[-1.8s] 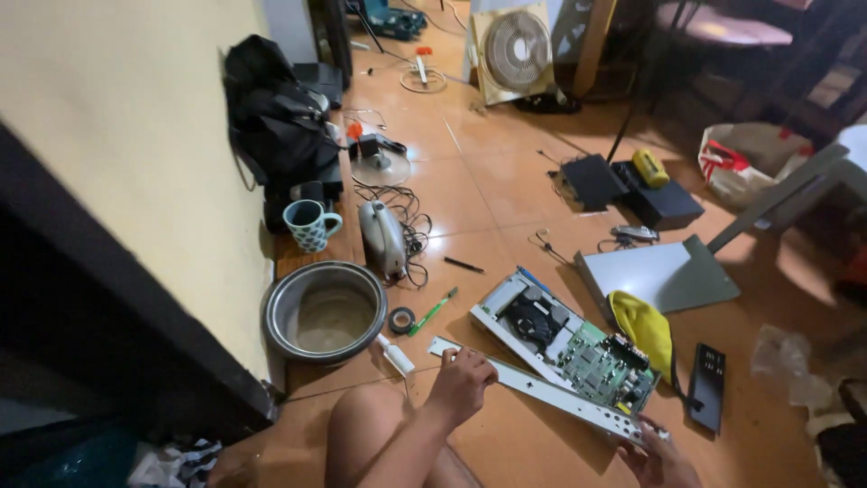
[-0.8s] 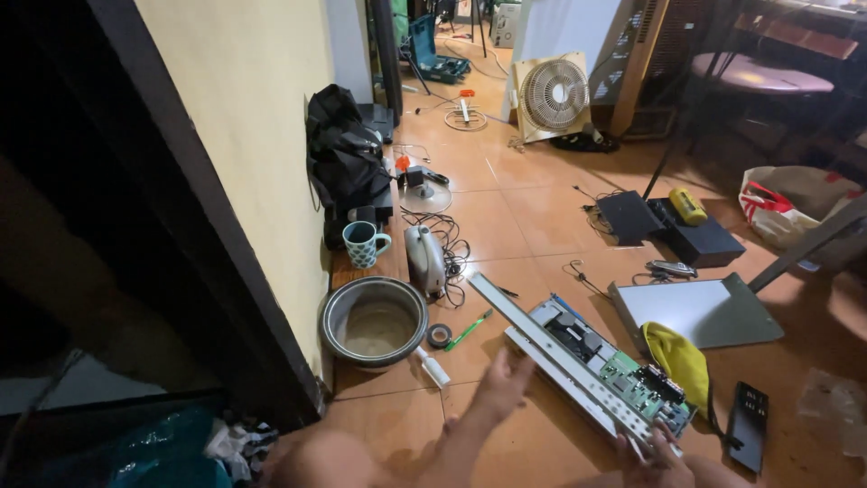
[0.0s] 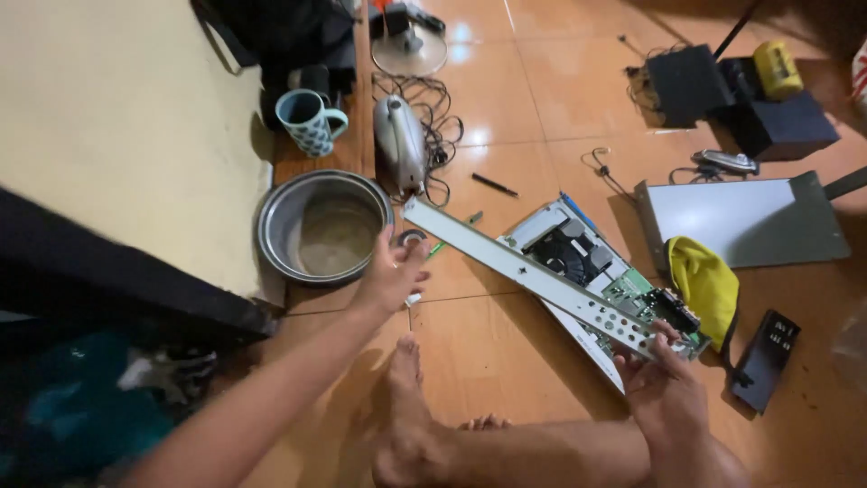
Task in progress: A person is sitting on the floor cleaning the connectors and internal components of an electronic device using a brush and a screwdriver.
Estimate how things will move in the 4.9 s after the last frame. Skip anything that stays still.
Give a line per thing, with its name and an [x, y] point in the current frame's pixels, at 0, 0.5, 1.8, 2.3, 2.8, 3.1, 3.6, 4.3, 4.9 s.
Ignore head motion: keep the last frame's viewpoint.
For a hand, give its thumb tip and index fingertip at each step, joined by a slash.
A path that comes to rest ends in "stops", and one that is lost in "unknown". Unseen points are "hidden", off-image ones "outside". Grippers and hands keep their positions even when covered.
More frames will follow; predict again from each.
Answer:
long perforated metal panel: [535, 279] [567, 289] [589, 304] [588, 323] [558, 315] [568, 299] [577, 282] [568, 302] [562, 293]
small blue brush: [580, 214] [580, 214] [580, 214] [599, 226] [566, 185] [465, 257] [471, 246] [477, 252] [488, 255]
left hand: [423, 245]/[393, 227] [447, 252]/[441, 259] [555, 205]/[556, 205] [588, 199]/[587, 201] [558, 193]/[560, 193] [457, 263]/[461, 257] [468, 249]/[472, 240] [485, 244]/[485, 241] [491, 246]/[489, 249]
right hand: [663, 342]/[664, 327] [679, 326]/[674, 312] [679, 348]/[689, 333] [682, 367]/[689, 356] [646, 352]/[651, 339] [643, 338]/[656, 327] [668, 307]/[672, 299] [666, 317]/[667, 308] [657, 311]/[655, 302]

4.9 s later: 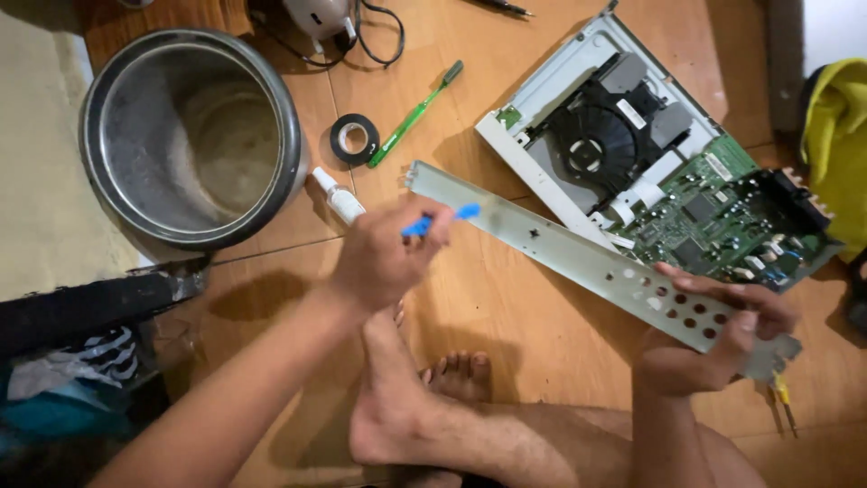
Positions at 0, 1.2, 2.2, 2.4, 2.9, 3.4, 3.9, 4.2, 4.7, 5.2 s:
long perforated metal panel: [580, 260] [579, 249] [583, 256] [580, 257] [575, 258] [574, 270] [569, 278] [561, 290] [552, 292] [551, 280]
small blue brush: [447, 218] [422, 197] [379, 176] [410, 190] [434, 199] [391, 193] [389, 188] [415, 217] [408, 214] [429, 237]
left hand: [443, 218]/[442, 220] [420, 201]/[412, 204] [388, 172]/[380, 180] [406, 170]/[418, 187] [415, 176]/[437, 201] [387, 163]/[402, 197] [386, 153]/[400, 195] [400, 171]/[420, 218] [389, 175]/[413, 215] [413, 202]/[440, 239]
right hand: [752, 315]/[752, 293] [719, 306]/[740, 296] [734, 313]/[765, 305] [731, 310]/[762, 302] [719, 314]/[752, 308] [711, 334]/[743, 319] [703, 350]/[726, 327] [701, 360]/[710, 342] [701, 406]/[692, 352] [692, 363]/[678, 346]

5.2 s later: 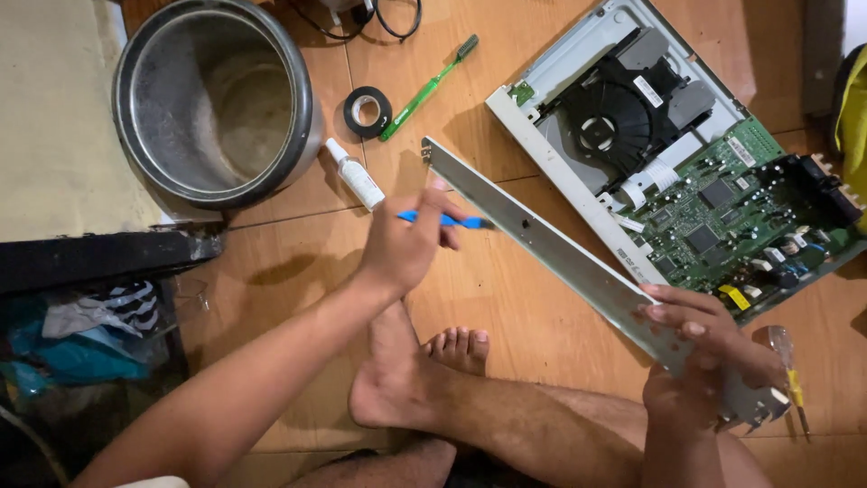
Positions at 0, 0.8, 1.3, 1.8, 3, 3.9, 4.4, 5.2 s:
long perforated metal panel: [572, 267] [573, 260] [573, 261] [568, 262] [616, 247] [587, 257] stops
small blue brush: [450, 221] [466, 247] [440, 210] [431, 190] [463, 234] stops
small spray bottle: [355, 175] [355, 175] [355, 175] [355, 175] [347, 168] [435, 186] [441, 193] [421, 170]
left hand: [436, 185]/[461, 224] [450, 222]/[481, 249] [427, 183]/[451, 214] [427, 166]/[442, 201] [366, 156]/[345, 130] [426, 205]/[450, 142] [420, 206]/[468, 157] [408, 198]/[429, 136]
right hand: [715, 355]/[702, 337] [708, 348]/[693, 325] [711, 346]/[690, 334] [711, 359]/[690, 331] [745, 315]/[751, 317] [713, 338]/[731, 326] [709, 324]/[730, 318] [708, 322]/[726, 316]

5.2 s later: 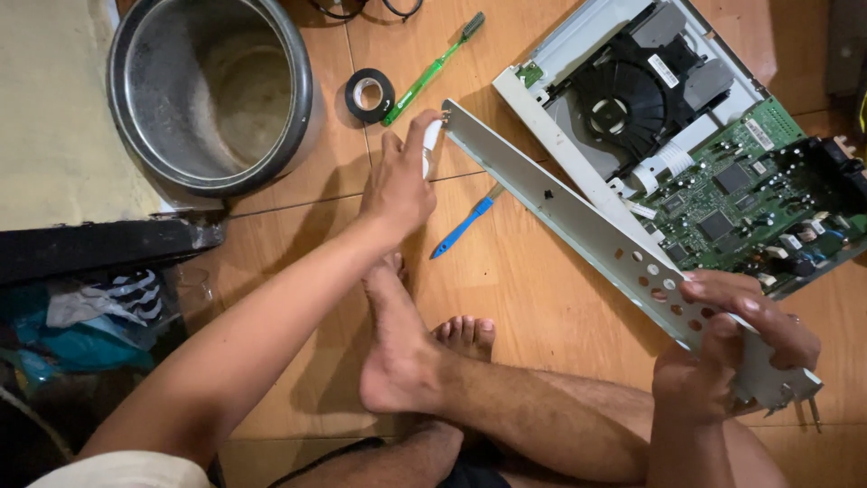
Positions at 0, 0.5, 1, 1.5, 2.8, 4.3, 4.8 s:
long perforated metal panel: [600, 241] [598, 239] [598, 224] [592, 224] [621, 214] [604, 214] [609, 216]
small spray bottle: [428, 152] [445, 164] [553, 243] [536, 222] [353, 180] stops
green toothbrush: [433, 69] [433, 69] [433, 69] [433, 69] [460, 46] [441, 149] [432, 140]
left hand: [415, 181]/[437, 116] [430, 195]/[456, 130] [530, 250]/[575, 200] [519, 235]/[558, 170] [436, 81]/[443, 59] [424, 184]/[447, 165] [417, 170]/[438, 161]
right hand: [729, 316]/[751, 311] [724, 314]/[747, 306] [735, 321]/[728, 290] [717, 343]/[723, 289] [744, 283]/[775, 298] [712, 278]/[732, 296] [717, 274]/[747, 294]

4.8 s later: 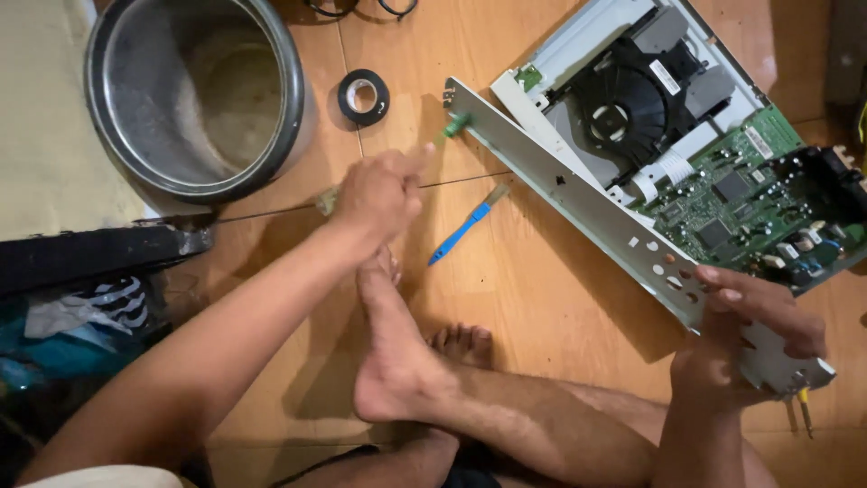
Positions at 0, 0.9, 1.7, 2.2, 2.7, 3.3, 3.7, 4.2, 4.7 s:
long perforated metal panel: [610, 228] [609, 224] [556, 241] [556, 249] [556, 250] [549, 244] [552, 245] [566, 241] [587, 236]
green toothbrush: [431, 149] [450, 166] [456, 182] [462, 196] [468, 235] [432, 160] [442, 183] [474, 226] [495, 275]
left hand: [415, 179]/[437, 169] [429, 196]/[442, 187] [466, 187]/[447, 204] [468, 197]/[447, 212] [475, 226]/[463, 241] [439, 170]/[418, 182] [451, 185]/[434, 202] [481, 228]/[465, 245] [501, 281]/[514, 263]
right hand: [718, 288]/[747, 310] [712, 291]/[736, 300] [632, 340]/[636, 345] [634, 347]/[637, 350] [635, 339]/[644, 345] [628, 340]/[633, 345] [633, 335]/[645, 343] [645, 323]/[660, 332] [700, 289]/[724, 312]

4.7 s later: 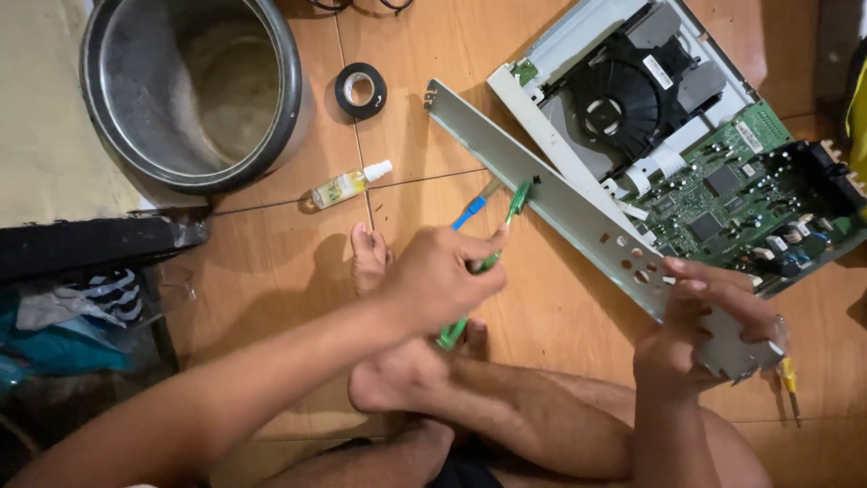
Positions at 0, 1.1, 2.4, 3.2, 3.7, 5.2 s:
long perforated metal panel: [580, 224] [587, 201] [556, 200] [556, 204] [552, 203] [532, 196]
green toothbrush: [488, 262] [549, 286] [565, 297] [557, 235] [543, 226] [579, 245]
left hand: [494, 269]/[507, 250] [533, 313]/[556, 301] [519, 306]/[566, 298] [533, 235]/[558, 227] [521, 223]/[543, 216] [558, 242]/[582, 227]
right hand: [691, 275]/[714, 298] [741, 368]/[707, 281] [562, 340]/[670, 254] [665, 312]/[697, 252] [652, 286]/[689, 266] [624, 259]/[669, 231]

